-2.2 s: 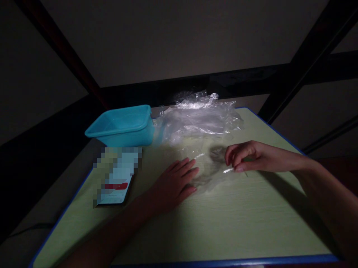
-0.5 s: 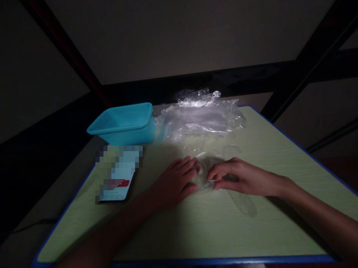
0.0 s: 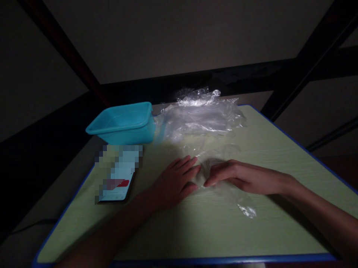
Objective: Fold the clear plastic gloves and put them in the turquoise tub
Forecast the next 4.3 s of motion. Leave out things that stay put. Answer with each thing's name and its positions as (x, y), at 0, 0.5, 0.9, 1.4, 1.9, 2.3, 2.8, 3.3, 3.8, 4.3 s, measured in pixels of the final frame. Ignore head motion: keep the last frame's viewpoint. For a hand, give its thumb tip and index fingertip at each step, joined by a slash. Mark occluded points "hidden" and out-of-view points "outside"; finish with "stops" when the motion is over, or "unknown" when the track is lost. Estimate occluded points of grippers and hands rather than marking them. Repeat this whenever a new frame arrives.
clear plastic glove: (211, 173) (211, 172) (210, 170) (212, 176) (217, 183) (219, 188) (221, 189) (220, 183) (219, 181) (220, 180)
left hand: (197, 187)/(201, 170) (196, 187)/(201, 169) (196, 187)/(201, 169) (195, 187)/(201, 170) (202, 202)/(209, 197) (208, 217)/(218, 206) (209, 217)/(217, 207) (209, 217)/(209, 210) (205, 213)/(204, 214) (203, 211)/(208, 208)
right hand: (219, 180)/(207, 194) (225, 186)/(223, 184) (230, 178)/(219, 176) (235, 193)/(232, 196) (246, 212)/(239, 214) (261, 224)/(247, 226) (277, 240)/(246, 226) (242, 210)/(245, 202) (227, 184)/(234, 182) (226, 172)/(235, 170)

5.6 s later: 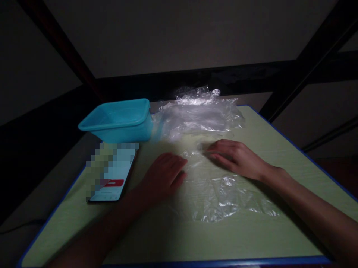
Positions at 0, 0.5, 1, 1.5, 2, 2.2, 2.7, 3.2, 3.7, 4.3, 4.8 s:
clear plastic glove: (214, 184) (209, 185) (207, 186) (210, 185) (212, 186) (212, 185) (212, 187) (213, 186) (212, 187) (208, 187) (209, 197)
left hand: (185, 173)/(187, 165) (180, 168)/(183, 163) (180, 170)/(184, 165) (180, 169)/(183, 164) (179, 167)/(183, 156) (180, 167)/(183, 157) (180, 167)/(182, 157) (177, 163)/(182, 153) (173, 161)/(175, 150) (170, 165)/(170, 168) (169, 180)/(168, 185)
right hand: (212, 155)/(204, 155) (190, 159)/(183, 153) (201, 149)/(200, 149) (208, 145)/(210, 147) (213, 173)/(209, 173) (214, 178)/(202, 166) (220, 184)/(209, 173) (233, 157)/(226, 162) (235, 153)/(225, 155) (230, 153)/(222, 152) (224, 157)/(214, 152)

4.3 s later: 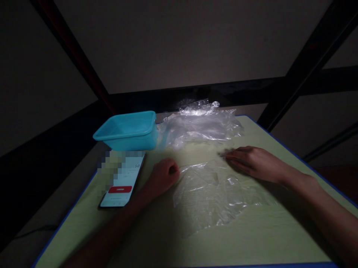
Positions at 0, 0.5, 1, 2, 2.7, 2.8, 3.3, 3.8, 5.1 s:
clear plastic glove: (211, 194) (213, 204) (210, 211) (210, 211) (206, 206) (205, 205) (207, 200) (208, 194) (208, 196)
left hand: (175, 172)/(175, 175) (174, 187)/(173, 191) (165, 216)/(168, 219) (192, 185)/(205, 177) (184, 174)/(193, 168) (183, 172)/(191, 164) (180, 168)/(185, 161) (186, 176)/(192, 170) (194, 194)/(196, 168)
right hand: (231, 161)/(224, 160) (226, 164)/(216, 159) (217, 174)/(205, 163) (235, 155)/(224, 148) (235, 159)/(222, 154) (233, 160)/(220, 157) (229, 160)/(217, 154) (219, 173)/(207, 168) (213, 185)/(200, 162)

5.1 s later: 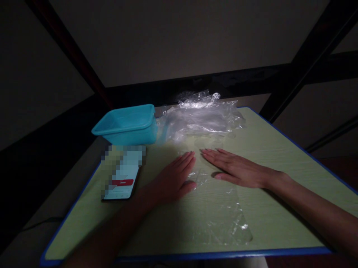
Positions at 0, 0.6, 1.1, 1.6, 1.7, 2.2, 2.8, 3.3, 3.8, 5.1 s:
clear plastic glove: (209, 188) (210, 189) (210, 189) (209, 187) (209, 187) (210, 188) (209, 187) (211, 188) (211, 192) (212, 202)
left hand: (195, 185)/(197, 161) (195, 188)/(196, 162) (196, 188)/(196, 161) (197, 187)/(199, 160) (200, 190)/(201, 163) (207, 204)/(203, 168) (208, 206)/(205, 162) (189, 224)/(196, 189) (195, 259)/(196, 190) outside/(203, 215)
right hand: (214, 177)/(201, 154) (214, 181)/(201, 157) (214, 181)/(201, 157) (213, 181)/(200, 155) (211, 183)/(199, 157) (209, 192)/(200, 162) (211, 198)/(199, 159) (219, 216)/(205, 181) (234, 248)/(206, 183) (255, 257)/(233, 234)

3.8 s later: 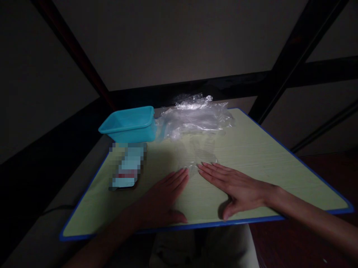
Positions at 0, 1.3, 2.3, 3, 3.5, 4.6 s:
clear plastic glove: (203, 179) (203, 185) stops
left hand: (189, 228)/(190, 177) (185, 237)/(195, 194) (185, 194)/(195, 185) stops
right hand: (220, 220)/(199, 172) (236, 225)/(218, 206) (236, 217)/(217, 192) (231, 219)/(204, 184) (233, 217)/(207, 182) (240, 192)/(224, 188)

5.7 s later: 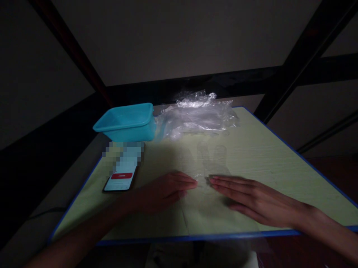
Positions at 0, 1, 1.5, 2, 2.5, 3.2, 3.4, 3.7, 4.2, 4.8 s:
clear plastic glove: (207, 192) (206, 191) (205, 174) (205, 159) (205, 156) (205, 156) (205, 157) (205, 159) stops
left hand: (188, 193)/(200, 187) (184, 186)/(189, 188) (179, 182)/(186, 183) (181, 174)/(184, 172) (181, 170)/(184, 168) (181, 168)/(184, 167) (182, 168)/(183, 165) (186, 173)/(184, 163) (186, 175)/(184, 155) (184, 174)/(183, 155)
right hand: (229, 206)/(209, 187) (229, 201)/(209, 188) (229, 185)/(211, 181) (221, 163)/(212, 167) (226, 156)/(221, 154) (230, 169)/(228, 157) (229, 170)/(226, 158) (228, 171)/(224, 159) (231, 173)/(226, 160) (239, 173)/(233, 164)

